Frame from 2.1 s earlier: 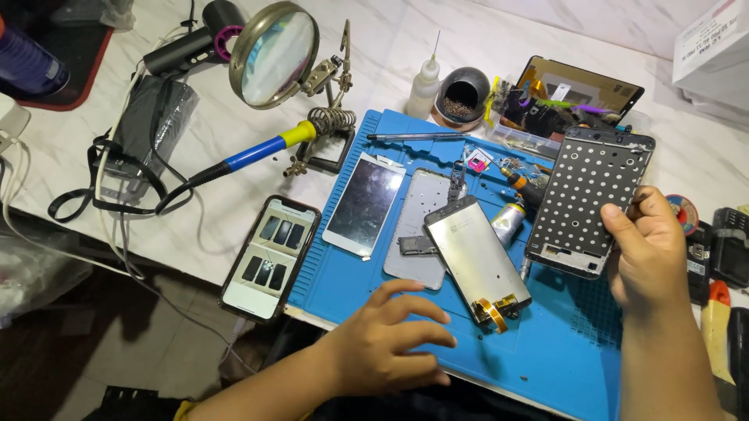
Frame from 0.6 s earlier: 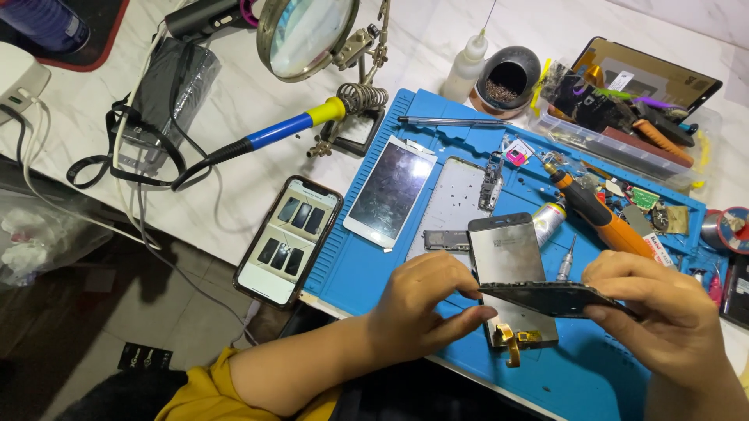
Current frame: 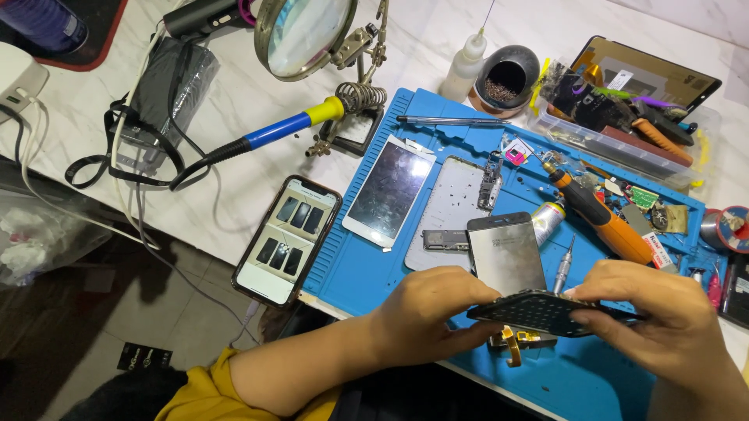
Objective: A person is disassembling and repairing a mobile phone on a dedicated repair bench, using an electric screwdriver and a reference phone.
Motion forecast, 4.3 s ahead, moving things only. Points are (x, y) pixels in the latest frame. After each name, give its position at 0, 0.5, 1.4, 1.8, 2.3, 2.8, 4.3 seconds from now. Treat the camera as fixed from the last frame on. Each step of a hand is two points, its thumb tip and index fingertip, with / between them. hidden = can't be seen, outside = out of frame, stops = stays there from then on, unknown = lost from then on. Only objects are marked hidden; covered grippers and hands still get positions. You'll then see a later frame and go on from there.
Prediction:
black phone frame with dotted pattern: (544, 312) (531, 308) (567, 270) (573, 264) (573, 263) (577, 261) (600, 263)
left hand: (502, 324)/(501, 307) (490, 314)/(491, 297) (426, 313)/(434, 288) (275, 249)/(268, 210) (256, 291)/(248, 213) (251, 242)/(248, 205) (310, 282)/(301, 185)
right hand: (574, 318)/(569, 294) (560, 307)/(551, 288) (660, 257)/(660, 249) (658, 253)/(664, 245) (659, 254)/(668, 245) (669, 253)/(676, 248) (694, 249)/(698, 250)

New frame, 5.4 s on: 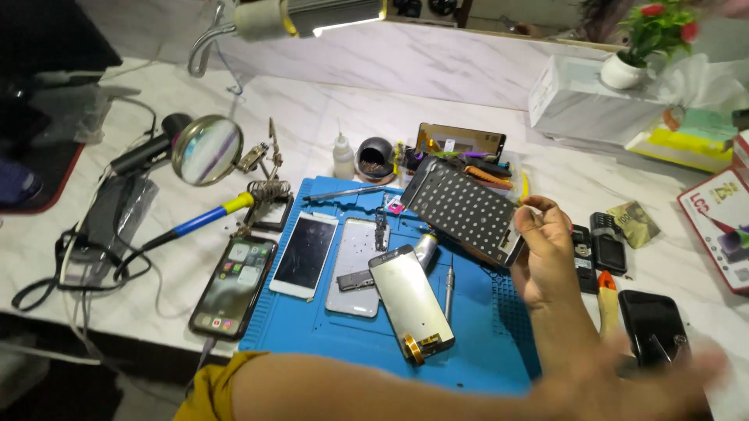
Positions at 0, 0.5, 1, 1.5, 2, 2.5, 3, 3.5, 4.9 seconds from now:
black phone frame with dotted pattern: (465, 210) (437, 209) (448, 231) (495, 221) (492, 222) (497, 221) (495, 222) (497, 223) (491, 222)
left hand: outside/(664, 278) (421, 198)/(355, 152) (428, 225)/(394, 159) (300, 284)/(292, 250) (240, 300)/(225, 271) (206, 297)/(216, 276) (187, 317)/(204, 285) (243, 334)/(209, 277) (192, 357)/(196, 325)
right hand: (526, 207)/(529, 204) (475, 231)/(494, 215) (484, 227)/(486, 211) (519, 217)/(518, 215) (515, 217)/(510, 212) (517, 218)/(516, 214) (517, 221)/(513, 208) (517, 221)/(515, 212) (512, 220)/(509, 203)

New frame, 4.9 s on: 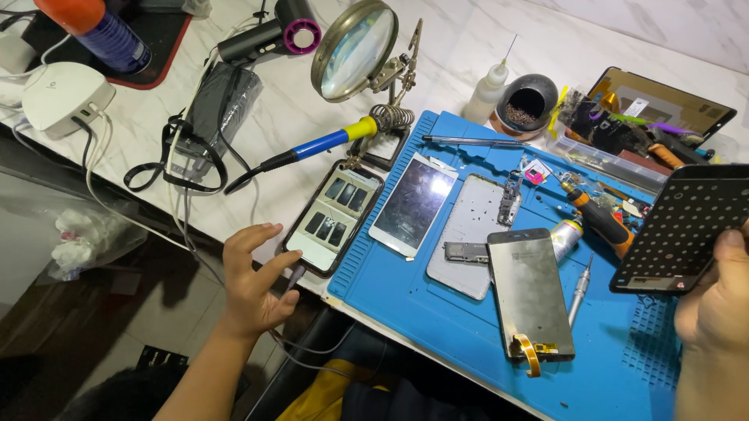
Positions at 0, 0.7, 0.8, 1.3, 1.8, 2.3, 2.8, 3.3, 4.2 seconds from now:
left hand: (298, 293)/(300, 255) (285, 270)/(294, 248) (287, 245)/(301, 224) (325, 205)/(335, 185) (305, 203)/(342, 205) (320, 201)/(338, 175) (300, 194)/(317, 173) (310, 258)/(308, 189) (289, 268)/(313, 238)
right hand: (731, 236)/(732, 210) (730, 235)/(728, 219) (730, 237)/(728, 225) (728, 240)/(732, 225) (722, 242)/(730, 225) (728, 241)/(733, 227) (728, 241)/(734, 220) (723, 237)/(722, 219) (724, 237)/(723, 220)

